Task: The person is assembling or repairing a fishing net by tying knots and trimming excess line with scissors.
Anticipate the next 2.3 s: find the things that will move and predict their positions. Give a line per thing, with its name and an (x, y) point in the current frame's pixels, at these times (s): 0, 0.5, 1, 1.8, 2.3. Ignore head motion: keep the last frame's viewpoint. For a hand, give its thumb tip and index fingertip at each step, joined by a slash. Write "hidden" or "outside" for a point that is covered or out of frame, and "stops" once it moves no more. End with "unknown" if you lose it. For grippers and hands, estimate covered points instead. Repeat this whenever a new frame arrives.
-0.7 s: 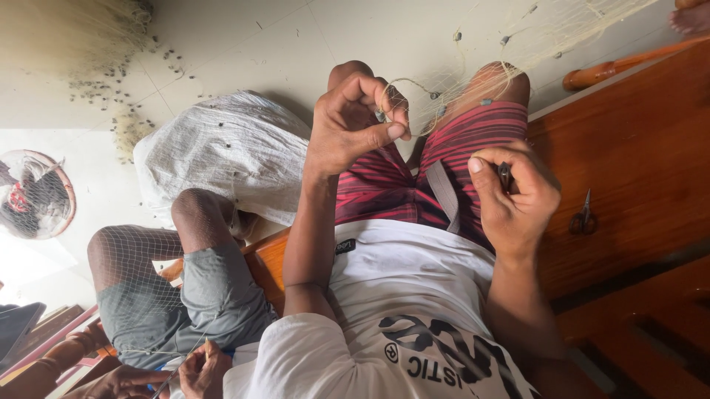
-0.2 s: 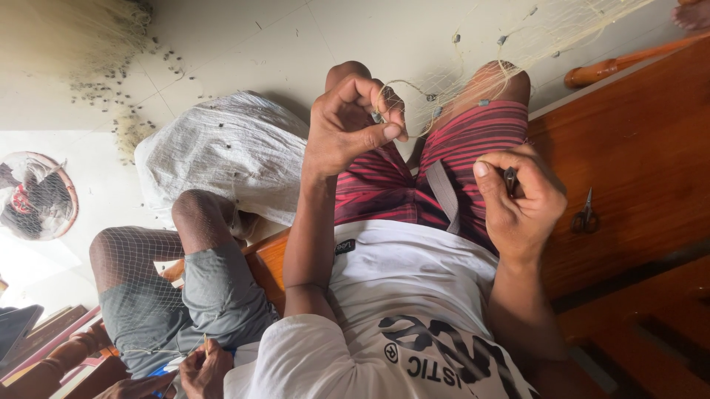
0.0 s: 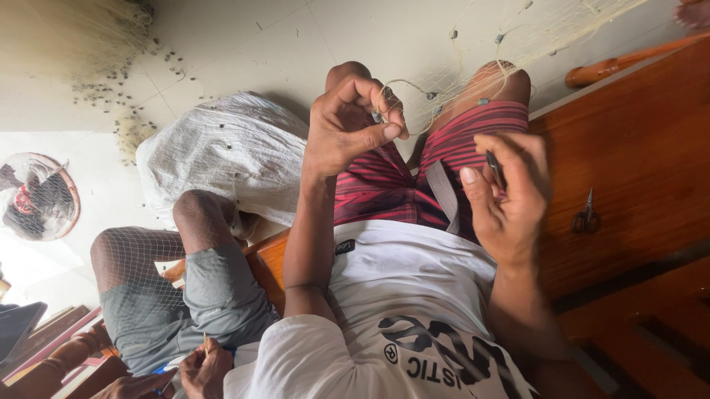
pale fishing net with weighted cord: (444, 95) (440, 97) (447, 107) (472, 112) (473, 111)
small dark netting needle: (495, 168) (413, 131) (404, 183) (391, 259) (437, 160)
left hand: (404, 132)/(388, 110) (402, 136)/(385, 113) (401, 146)/(389, 121) (425, 141)/(410, 124) (423, 147)/(408, 125)
right hand: (472, 161)/(474, 141) (416, 127)/(410, 117) (406, 142)/(395, 129) (376, 265)/(359, 268) (440, 161)/(442, 152)

